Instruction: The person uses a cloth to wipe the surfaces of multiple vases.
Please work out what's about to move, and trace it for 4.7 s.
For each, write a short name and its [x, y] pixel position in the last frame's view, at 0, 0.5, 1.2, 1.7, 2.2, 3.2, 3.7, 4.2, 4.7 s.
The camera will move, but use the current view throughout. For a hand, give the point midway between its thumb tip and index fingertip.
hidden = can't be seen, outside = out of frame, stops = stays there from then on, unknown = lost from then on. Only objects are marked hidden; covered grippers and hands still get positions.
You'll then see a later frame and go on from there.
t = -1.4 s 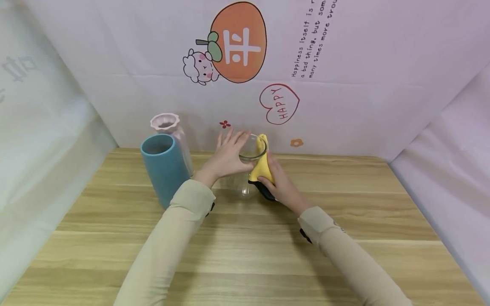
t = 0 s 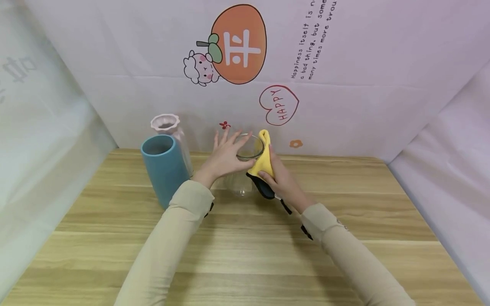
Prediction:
yellow cloth with black trim: [262, 165] [265, 178] [269, 166] [259, 167] [271, 177] [261, 171] [270, 178] [264, 163] [261, 173]
right hand: [268, 158] [268, 175] [275, 161] [264, 161] [270, 179] [265, 170] [270, 183] [270, 160] [265, 170]

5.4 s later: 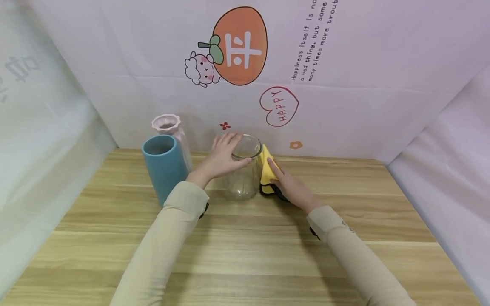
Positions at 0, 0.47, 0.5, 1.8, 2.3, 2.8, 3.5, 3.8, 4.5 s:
right hand: [273, 170] [266, 165] [265, 166] [265, 171] [271, 185] [270, 162] [266, 172] [270, 182] [266, 165]

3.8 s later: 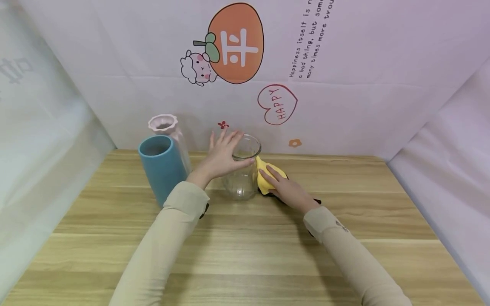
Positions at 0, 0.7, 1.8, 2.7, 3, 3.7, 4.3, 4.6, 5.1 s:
yellow cloth with black trim: [269, 177] [260, 166] [263, 169] [269, 177] [265, 173] [261, 173] [264, 172] [260, 162] [260, 171]
right hand: [269, 181] [264, 165] [268, 167] [268, 184] [269, 174] [264, 176] [268, 173] [266, 158] [264, 172]

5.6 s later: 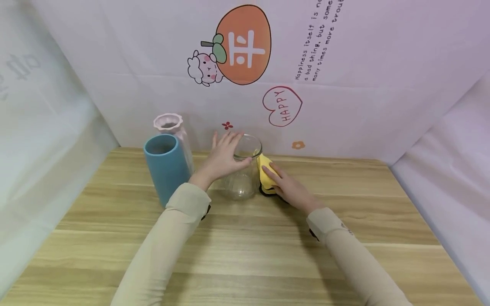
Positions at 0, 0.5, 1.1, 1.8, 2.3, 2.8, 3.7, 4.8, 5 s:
right hand: [272, 178] [265, 172] [272, 183] [266, 169] [271, 183] [269, 168] [270, 182] stops

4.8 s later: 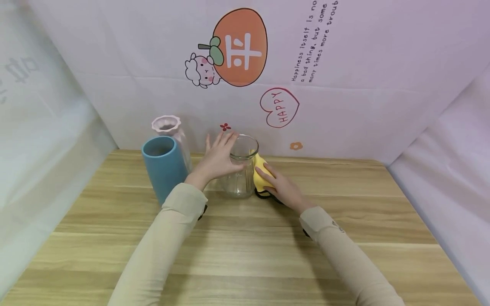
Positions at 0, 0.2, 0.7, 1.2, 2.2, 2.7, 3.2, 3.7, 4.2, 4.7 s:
clear glass vase: [240, 167] [242, 167] [243, 167] [242, 167] [246, 160] [246, 157] [248, 154] stops
yellow cloth with black trim: [263, 175] [266, 177] [273, 169] [276, 169] [277, 168] [278, 170] stops
left hand: [247, 149] [247, 149] [243, 153] [243, 152] [247, 144] [248, 141] [249, 138] [251, 138] [256, 137] [255, 132]
right hand: [264, 179] [267, 181] [276, 172] [280, 170] [282, 172] stops

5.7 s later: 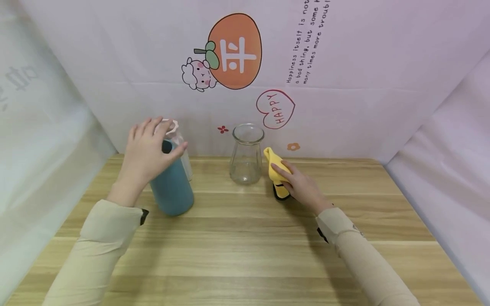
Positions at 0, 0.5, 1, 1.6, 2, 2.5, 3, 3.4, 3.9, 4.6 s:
yellow cloth with black trim: [278, 173] [278, 173] [277, 173] [274, 171] [271, 169] [268, 173] [258, 174] [256, 168] [255, 164] [252, 166]
blue cylindrical vase: [169, 180] [169, 180] [170, 178] [174, 177] [182, 178] [191, 176] [201, 175] [215, 175] [226, 174] [230, 174]
left hand: [183, 135] [171, 147] [173, 148] [178, 148] [186, 148] [198, 149] [210, 147] [225, 146] [238, 143] [241, 144]
right hand: [282, 175] [282, 176] [281, 176] [278, 174] [276, 169] [271, 172] [262, 173] [260, 167] [261, 163] [257, 161]

